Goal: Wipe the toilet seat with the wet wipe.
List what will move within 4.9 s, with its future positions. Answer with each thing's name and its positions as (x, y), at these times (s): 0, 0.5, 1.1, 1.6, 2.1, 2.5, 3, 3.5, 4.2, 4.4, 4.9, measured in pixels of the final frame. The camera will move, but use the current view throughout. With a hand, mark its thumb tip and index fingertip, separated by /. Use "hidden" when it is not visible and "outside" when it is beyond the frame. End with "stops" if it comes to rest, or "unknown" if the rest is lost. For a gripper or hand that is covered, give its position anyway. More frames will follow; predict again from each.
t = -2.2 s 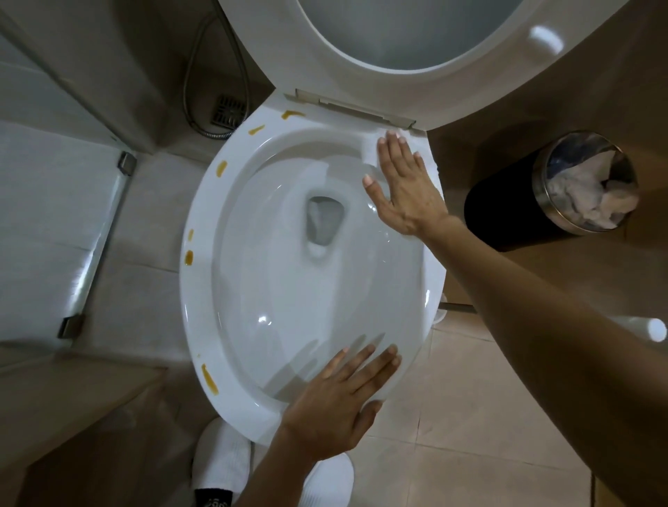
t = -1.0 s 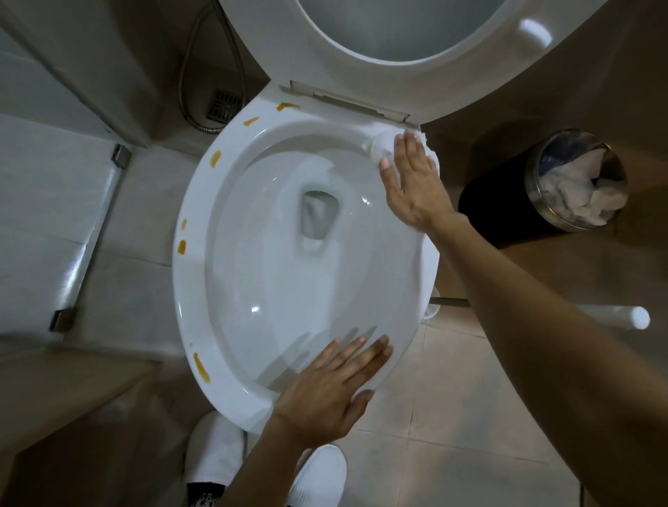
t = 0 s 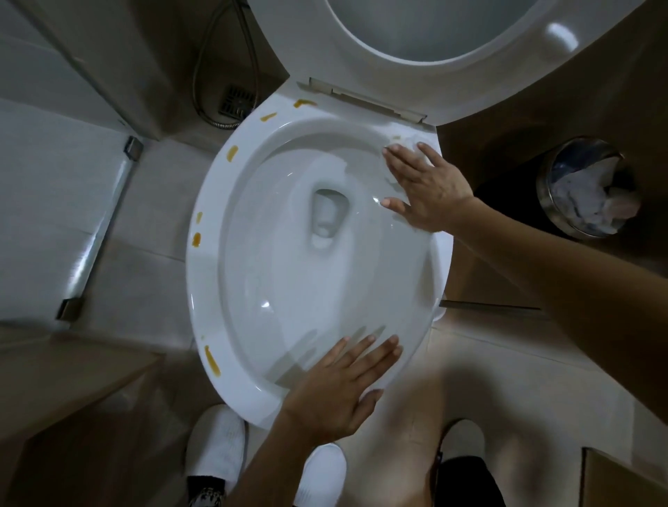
white wet wipe: (409, 146) (404, 147) (414, 153) (431, 185) (430, 185) (434, 226) (434, 204) (433, 260) (425, 290) (402, 326) (366, 371)
left hand: (380, 387)/(396, 344) (379, 388)/(395, 344) (380, 388)/(395, 344) (379, 389)/(393, 345) (379, 388)/(395, 346) (379, 389)/(393, 345) (377, 389)/(394, 346) (324, 402)/(335, 358) (303, 399)/(298, 353) (304, 400)/(299, 353) (302, 405)/(293, 353)
right hand: (380, 198)/(384, 148) (380, 197)/(380, 148) (388, 202)/(392, 162) (410, 228)/(411, 206) (409, 228)/(410, 210) (417, 267)/(413, 248) (416, 241)/(415, 226) (420, 287)/(411, 273) (399, 319)/(398, 305) (386, 351)/(379, 332) (362, 393)/(356, 359)

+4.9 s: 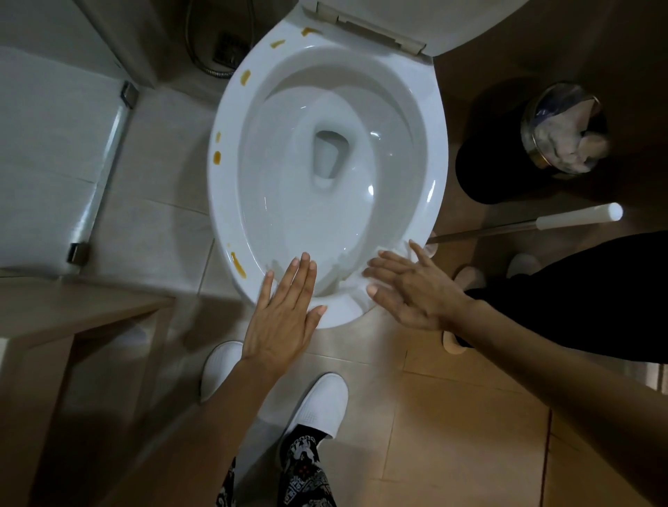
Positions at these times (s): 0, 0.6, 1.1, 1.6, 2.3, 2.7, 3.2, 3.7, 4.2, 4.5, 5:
white wet wipe: (374, 274) (338, 298) (339, 297) (306, 307) (301, 301) (284, 298) (272, 297) (263, 281) (238, 255) (231, 235) (225, 208)
left hand: (319, 303)/(308, 263) (312, 316)/(301, 274) (294, 323)/(286, 281) (283, 333)/(277, 280) (343, 332)/(338, 292) (334, 330)/(321, 290) (331, 319)/(300, 285) (318, 328)/(304, 283) (282, 266)/(238, 254) (271, 258)/(237, 230) (253, 241)/(233, 203)
right hand: (372, 287)/(363, 269) (343, 313)/(338, 286) (338, 342)/(348, 292) (298, 354)/(306, 302) (388, 234)/(415, 213) (393, 208)/(429, 185) stops

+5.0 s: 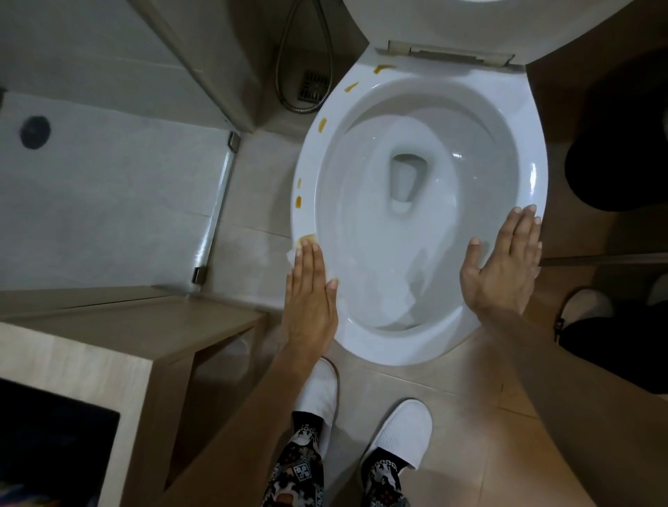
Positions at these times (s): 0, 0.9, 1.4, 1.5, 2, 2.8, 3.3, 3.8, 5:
white wet wipe: (305, 249) (303, 207) (303, 224) (302, 203) (306, 161) (306, 178) (313, 143) (328, 109) (358, 81)
left hand: (330, 278)/(311, 244) (333, 247)/(312, 212) (318, 253)/(300, 217) (316, 232)/(301, 196) (329, 185)/(306, 152) (328, 212)/(311, 177) (332, 174)/(318, 139) (344, 143)/(337, 104) (372, 119)/(370, 73)

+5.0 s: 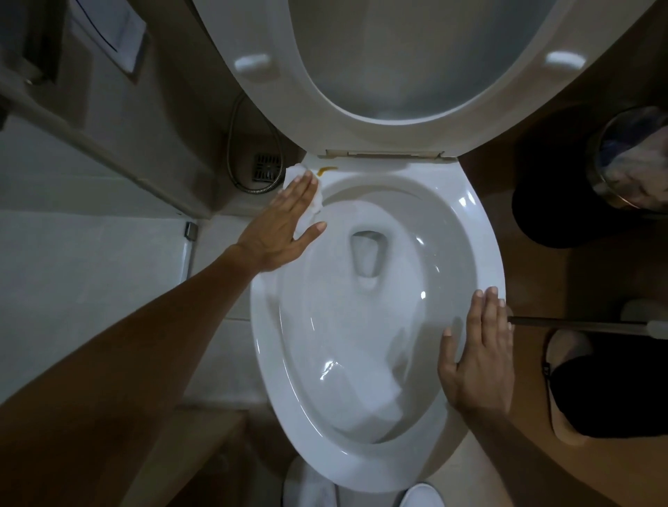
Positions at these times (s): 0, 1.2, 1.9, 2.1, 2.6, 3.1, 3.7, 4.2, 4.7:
white wet wipe: (303, 188) (309, 182) (384, 184) (347, 183) (294, 245) (292, 243) (290, 272) (284, 275) (299, 238)
left hand: (322, 222)/(313, 177) (324, 221)/(319, 180) (382, 207)/(390, 165) (346, 210)/(351, 168) (287, 283)/(302, 249) (290, 287)/(299, 254) (301, 312)/(297, 283) (284, 307)/(294, 280) (296, 284)/(302, 247)

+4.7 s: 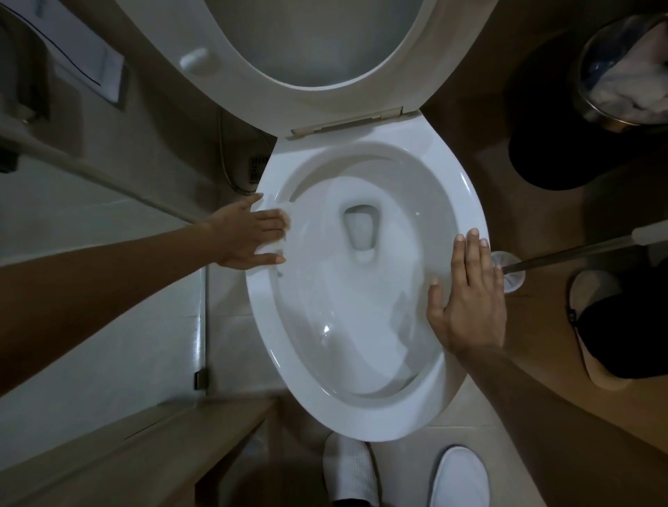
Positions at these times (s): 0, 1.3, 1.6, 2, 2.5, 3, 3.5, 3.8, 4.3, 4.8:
white wet wipe: (280, 217) (349, 152) (297, 177) (276, 220) (274, 300) (282, 329) (300, 371) (326, 384) (362, 404) (321, 396)
left hand: (281, 258)/(288, 228) (324, 188)/(349, 161) (288, 217)/(304, 188) (278, 254)/(290, 230) (290, 326)/(286, 293) (294, 343)/(290, 319) (298, 366)/(304, 341) (345, 416)/(341, 381) (408, 436)/(389, 378) (329, 438)/(320, 392)

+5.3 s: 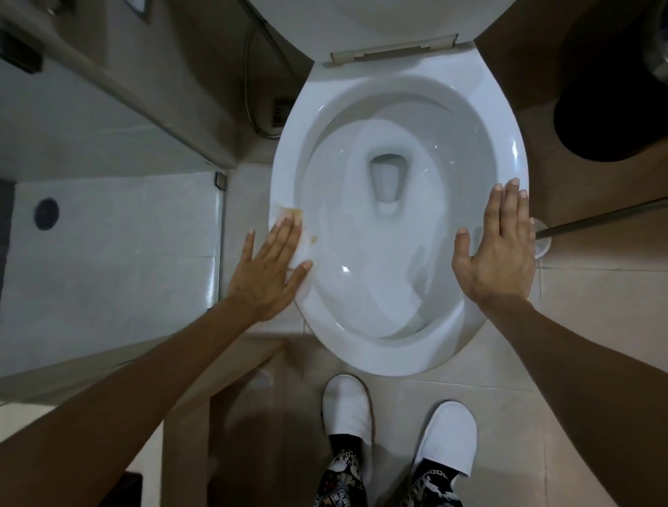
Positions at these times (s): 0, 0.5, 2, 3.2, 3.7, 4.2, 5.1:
white wet wipe: (299, 232) (284, 185) (187, 132) hidden hidden hidden (176, 23)
white toilet seat with lid: (381, 19) (381, 19) (381, 19) (381, 19) outside outside (400, 91)
left hand: (306, 262)/(294, 220) (306, 210)/(283, 170) (122, 110)/(125, 51) unknown
right hand: (466, 229)/(503, 188) (466, 230)/(503, 189) (617, 102)/outside unknown

